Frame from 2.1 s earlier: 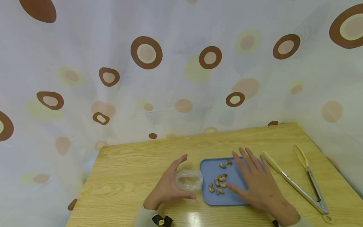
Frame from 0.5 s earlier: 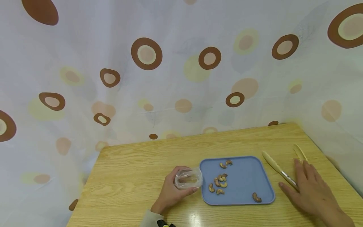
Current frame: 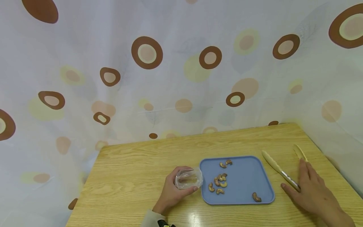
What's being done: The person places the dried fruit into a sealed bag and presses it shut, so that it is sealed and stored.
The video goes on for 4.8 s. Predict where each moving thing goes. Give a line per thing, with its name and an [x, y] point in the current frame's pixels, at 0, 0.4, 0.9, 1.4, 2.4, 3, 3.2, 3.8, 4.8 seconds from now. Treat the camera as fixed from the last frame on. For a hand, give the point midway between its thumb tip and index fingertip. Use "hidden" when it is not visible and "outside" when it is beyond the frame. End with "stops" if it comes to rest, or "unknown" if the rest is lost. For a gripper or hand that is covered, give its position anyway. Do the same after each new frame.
metal tongs with cream tips: [297, 177] [297, 177] [297, 177] [291, 174] [259, 176] [254, 176] [254, 175] [252, 176] [247, 176]
small brown cashew: [229, 163] [229, 163] [229, 163] [229, 163] [229, 163] [229, 163] [229, 163] [227, 163] [222, 160]
right hand: [292, 167] [298, 170] [295, 170] [290, 166] [263, 172] [259, 173] [258, 173] [258, 174] [255, 175]

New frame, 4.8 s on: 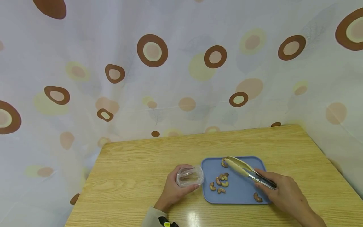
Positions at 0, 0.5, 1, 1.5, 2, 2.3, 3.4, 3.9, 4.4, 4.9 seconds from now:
metal tongs with cream tips: [252, 173] [246, 174] [236, 176] [225, 179] [219, 181] [217, 181] [235, 183] [251, 182] [264, 187] [259, 182]
small brown cashew: [224, 160] [214, 160] [203, 162] [193, 168] [188, 172] hidden hidden hidden hidden hidden
right hand: [256, 175] [249, 174] [239, 176] [229, 180] [224, 181] [223, 182] [238, 182] [253, 184] [267, 187] [262, 182]

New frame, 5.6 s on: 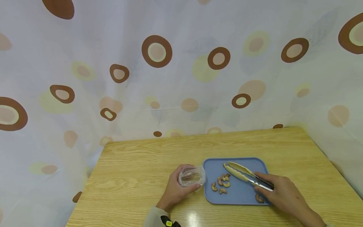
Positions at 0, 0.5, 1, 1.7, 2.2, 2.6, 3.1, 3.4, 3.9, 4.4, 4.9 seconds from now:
metal tongs with cream tips: [252, 178] [252, 177] [252, 176] [244, 176] [231, 178] [231, 178] [245, 180] [251, 182] [253, 184] stops
curved tan cashew: [226, 165] [227, 165] [225, 163] [216, 161] [213, 171] [211, 180] stops
right hand: [255, 178] [256, 178] [255, 177] [248, 177] [236, 178] [235, 178] [249, 181] [254, 184] [256, 186] stops

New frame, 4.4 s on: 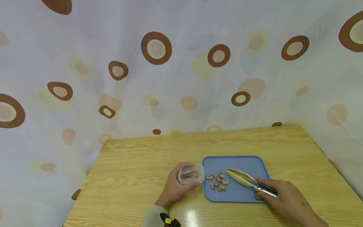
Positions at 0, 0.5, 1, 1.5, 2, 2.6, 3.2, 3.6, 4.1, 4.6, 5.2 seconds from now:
metal tongs with cream tips: [254, 183] [253, 183] [248, 178] [237, 176] [224, 177] [216, 178] [220, 175] [235, 170] [240, 176] [253, 184] [271, 195]
small dark cashew: [229, 171] [228, 169] [220, 163] [208, 162] [197, 164] [189, 168] hidden hidden hidden hidden hidden
right hand: [256, 184] [255, 184] [251, 178] [240, 175] [229, 176] [221, 178] [225, 175] [236, 171] [241, 177] [253, 182] [271, 192]

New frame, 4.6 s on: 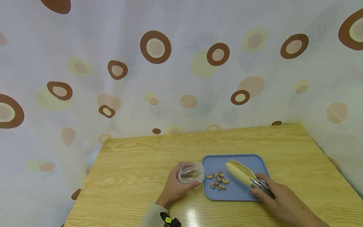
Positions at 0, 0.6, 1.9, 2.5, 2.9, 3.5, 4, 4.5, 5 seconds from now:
metal tongs with cream tips: [253, 182] [271, 193] [285, 196] [278, 190] [263, 181] [241, 175] [224, 173] [215, 173] [215, 171]
large dark brown cashew: hidden hidden [256, 187] [247, 178] [233, 170] [214, 166] [199, 165] [189, 167] hidden
right hand: [253, 180] [271, 190] [285, 198] [278, 192] [264, 183] [242, 175] [227, 174] [216, 175] [217, 171]

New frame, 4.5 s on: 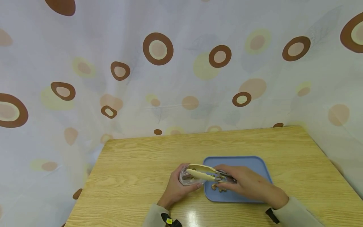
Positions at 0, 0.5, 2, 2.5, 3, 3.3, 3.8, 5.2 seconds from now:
metal tongs with cream tips: [216, 175] [216, 172] [249, 184] [251, 186] [252, 187] [252, 187] [251, 186] [219, 177]
pale curved cashew: [226, 183] [226, 183] [226, 183] [226, 182] [226, 181] [225, 181] [223, 178] [192, 172]
right hand: [217, 176] [218, 172] [248, 181] [251, 184] [252, 186] [252, 186] [252, 185] [222, 176]

